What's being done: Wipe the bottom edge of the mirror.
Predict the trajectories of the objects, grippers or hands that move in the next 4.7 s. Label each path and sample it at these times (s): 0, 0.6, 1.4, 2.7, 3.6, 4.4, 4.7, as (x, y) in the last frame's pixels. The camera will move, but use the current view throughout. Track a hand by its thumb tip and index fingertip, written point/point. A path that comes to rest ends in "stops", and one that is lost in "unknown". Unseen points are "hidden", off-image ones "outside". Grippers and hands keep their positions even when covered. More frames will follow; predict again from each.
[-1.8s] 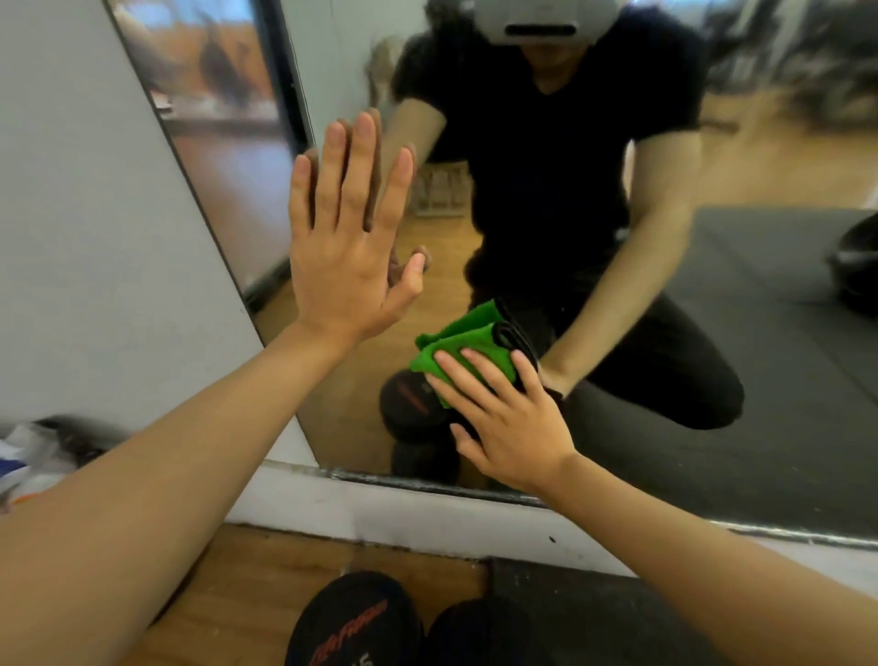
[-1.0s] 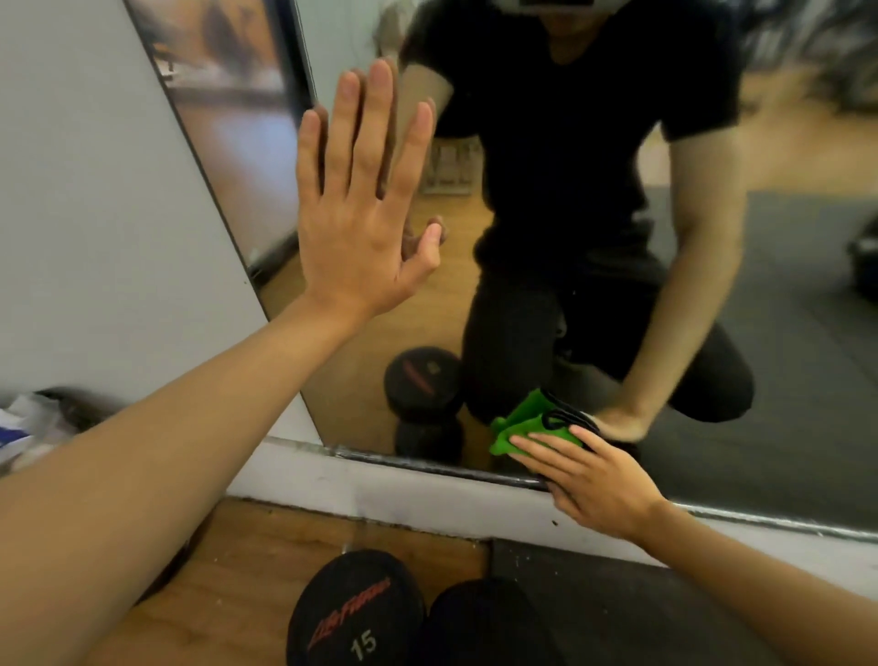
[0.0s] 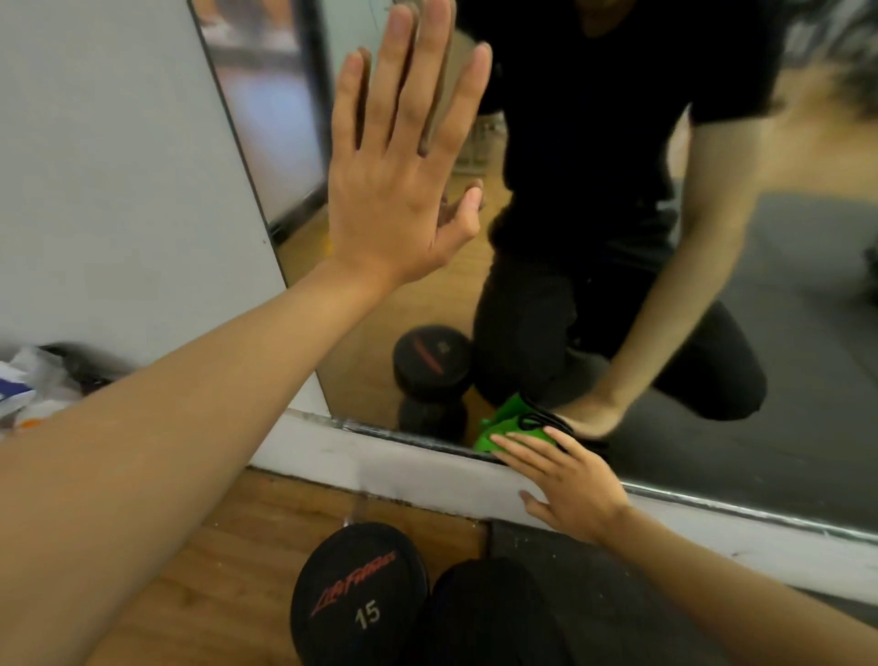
green cleaning cloth: (521, 431) (648, 434) outside outside outside hidden hidden
left hand: (471, 156)/(442, 54) (469, 168)/(452, 51) (470, 187)/(465, 60) (565, 80)/outside outside outside outside
right hand: (523, 489)/(503, 435) (651, 481)/(630, 434) (752, 46)/outside outside outside unknown

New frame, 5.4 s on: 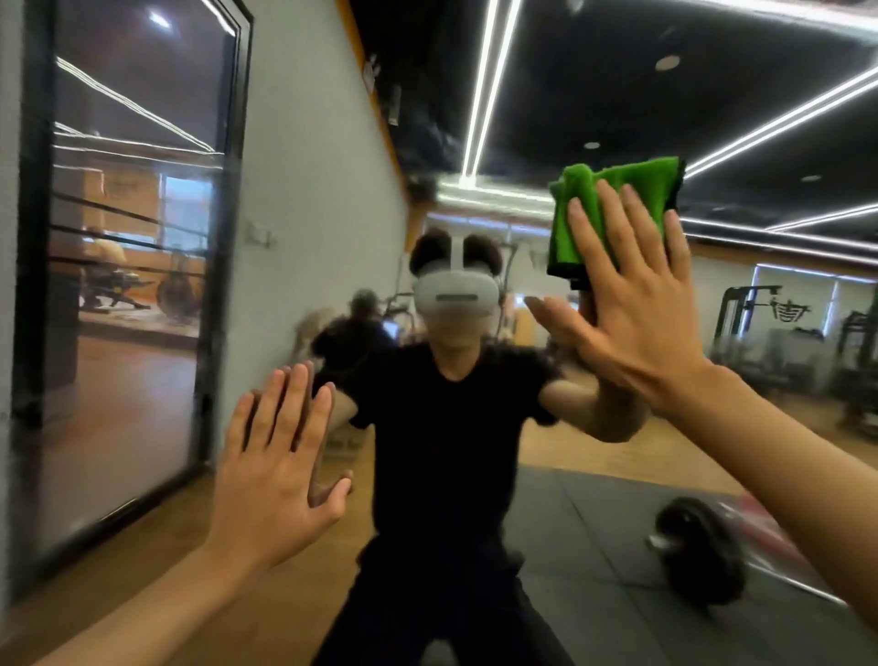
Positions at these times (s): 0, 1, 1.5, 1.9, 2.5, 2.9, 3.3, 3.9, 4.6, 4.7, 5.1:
green cleaning cloth: (615, 222) (574, 240) (603, 224) (400, 211) (375, 217) (574, 273) (513, 326) (564, 402) (619, 492) (518, 463) (603, 476)
right hand: (542, 290)/(579, 202) (505, 302)/(545, 214) (533, 293)/(567, 201) (362, 291)/(372, 198) (292, 272)/(327, 189) (495, 296)/(557, 238) (454, 370)/(478, 302) (509, 441)/(526, 377) (551, 507)/(591, 458) (450, 490)/(485, 433) (552, 507)/(572, 444)

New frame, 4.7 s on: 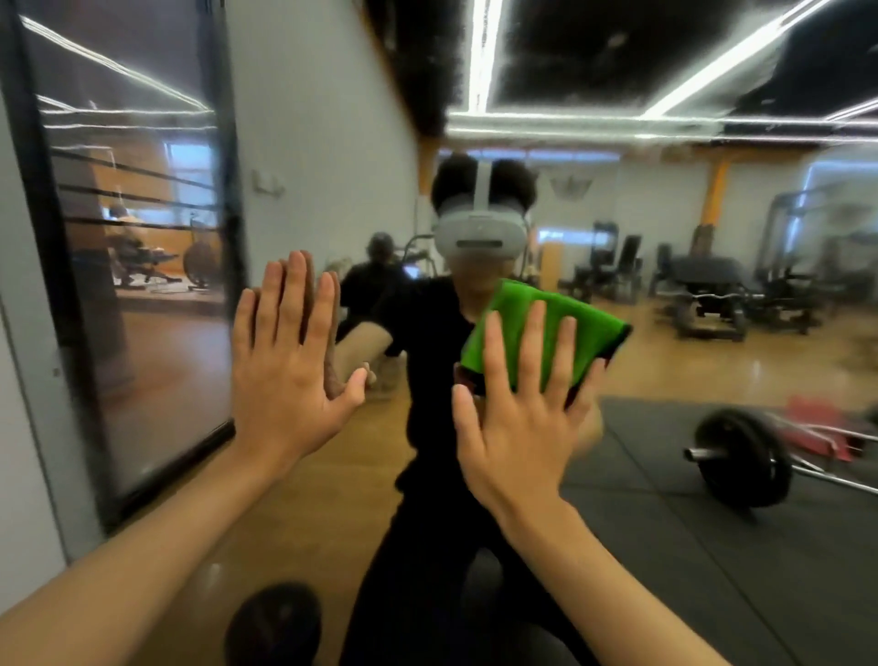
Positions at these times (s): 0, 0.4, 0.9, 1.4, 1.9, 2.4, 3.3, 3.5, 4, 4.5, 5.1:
green cleaning cloth: (540, 341) (637, 345) (590, 352) (493, 394) (429, 411) (426, 423) (536, 491) (520, 423) (514, 431) (398, 397) (429, 497)
left hand: (357, 358)/(321, 268) (359, 357)/(319, 266) (356, 359)/(318, 266) (355, 357)/(317, 269) (359, 354)/(316, 268) (359, 353)/(319, 269) (360, 352)/(314, 269) (359, 352)/(315, 269) (347, 499)/(319, 427) stops
right hand: (469, 375)/(503, 314) (581, 381)/(601, 319) (536, 404)/(541, 334) (460, 459)/(460, 385) (392, 475)/(392, 405) (378, 484)/(385, 413) (508, 546)/(491, 485) (457, 468)/(479, 401) (457, 482)/(467, 415) (336, 460)/(354, 383) (383, 574)/(386, 499)

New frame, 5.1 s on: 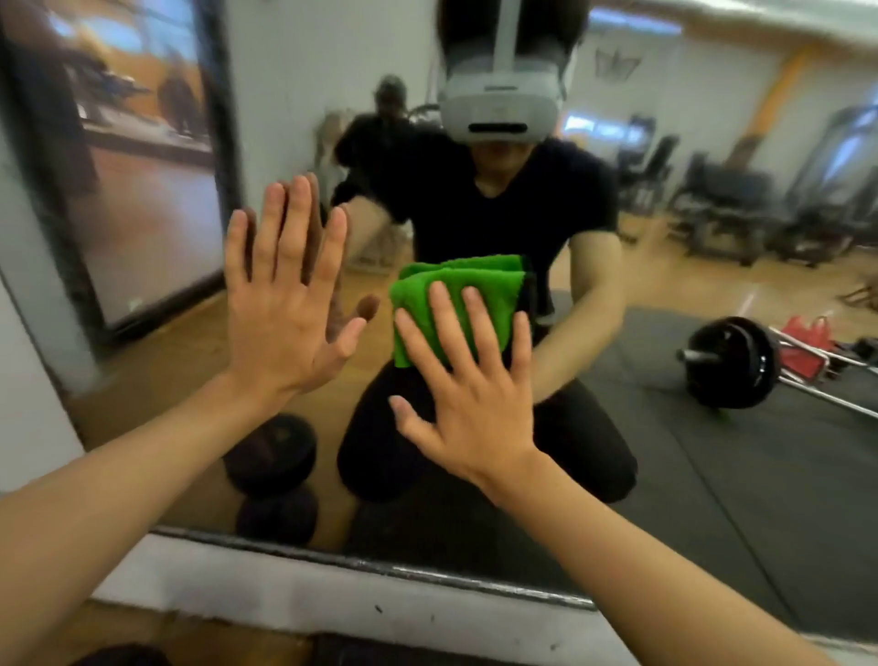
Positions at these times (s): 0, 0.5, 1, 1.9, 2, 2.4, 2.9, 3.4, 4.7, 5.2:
green cleaning cloth: (461, 310) (552, 390) (543, 455) (404, 420) (467, 444) (469, 413) (478, 427) (420, 442) (376, 543) (376, 520)
left hand: (368, 295)/(328, 201) (369, 294)/(329, 202) (368, 292)/(330, 205) (369, 294)/(328, 206) (373, 295)/(332, 207) (368, 294)/(319, 210) (366, 464)/(305, 398) stops
right hand: (399, 385)/(411, 303) (482, 431)/(507, 371) (502, 493)/(503, 438) (378, 481)/(374, 420) (446, 499)/(437, 443) (418, 462)/(429, 403) (429, 483)/(437, 426) (379, 502)/(380, 442) (369, 608)/(357, 551) (355, 584)/(350, 527)

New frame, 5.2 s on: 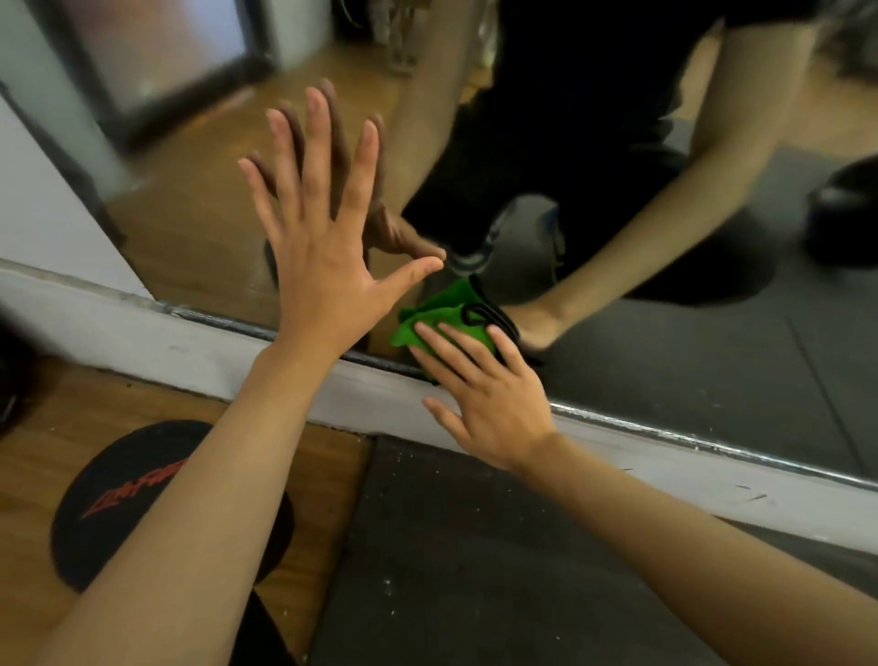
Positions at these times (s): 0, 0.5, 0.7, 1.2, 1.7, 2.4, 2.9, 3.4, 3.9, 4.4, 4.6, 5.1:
green cleaning cloth: (453, 324) (562, 281) (526, 264) (505, 205) (507, 123) (516, 6) outside outside (518, 29) outside outside outside
left hand: (444, 244)/(356, 131) (442, 242)/(356, 128) (441, 246)/(359, 133) (433, 238)/(360, 131) (402, 220)/(355, 119) (439, 237)/(360, 122) (464, 223)/(361, 110) (466, 221)/(365, 108) (454, 208)/(365, 111) (448, 209)/(367, 110) (423, 186)/(352, 113) outside
right hand: (428, 388)/(421, 329) (504, 344)/(503, 280) (492, 331)/(491, 264) (434, 278)/(445, 194) (436, 220)/(436, 122) (441, 144)/(437, 11) (544, 122)/outside (496, 133)/outside (445, 160)/(432, 28) (542, 79)/outside (563, 95)/outside (733, 34)/outside

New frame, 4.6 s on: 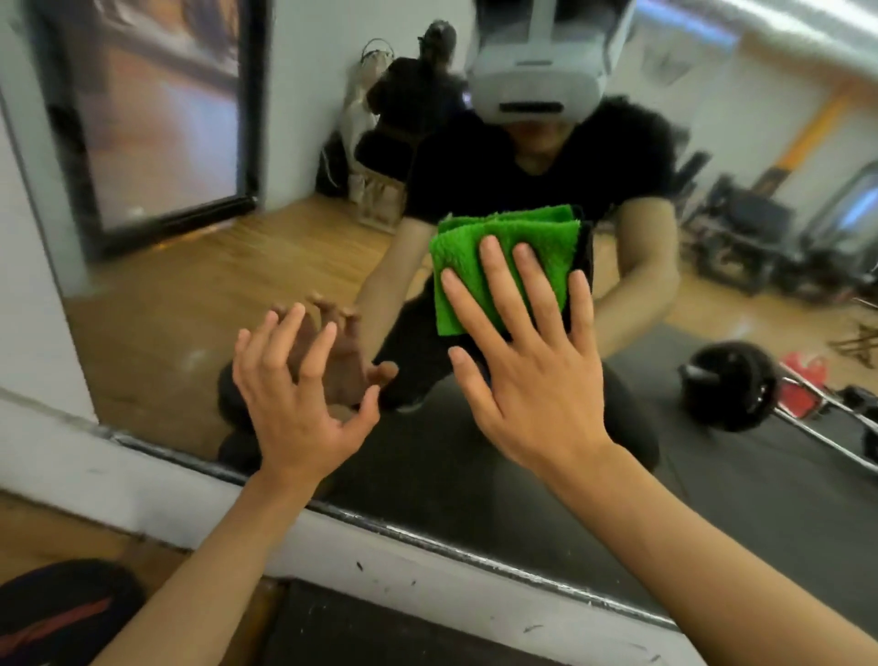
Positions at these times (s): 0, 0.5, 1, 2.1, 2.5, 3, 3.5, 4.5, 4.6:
green cleaning cloth: (510, 271) (627, 271) (752, 275) (557, 157) outside outside outside outside outside
left hand: (370, 369)/(325, 318) (415, 217)/(381, 125) (406, 221)/(380, 134) (407, 223)/(387, 135) (405, 238)/(386, 131) (416, 226)/(403, 123) outside outside outside
right hand: (463, 343)/(462, 268) (549, 336)/(558, 257) (670, 337)/(680, 257) (568, 274)/(512, 171) (699, 4)/outside outside outside outside outside

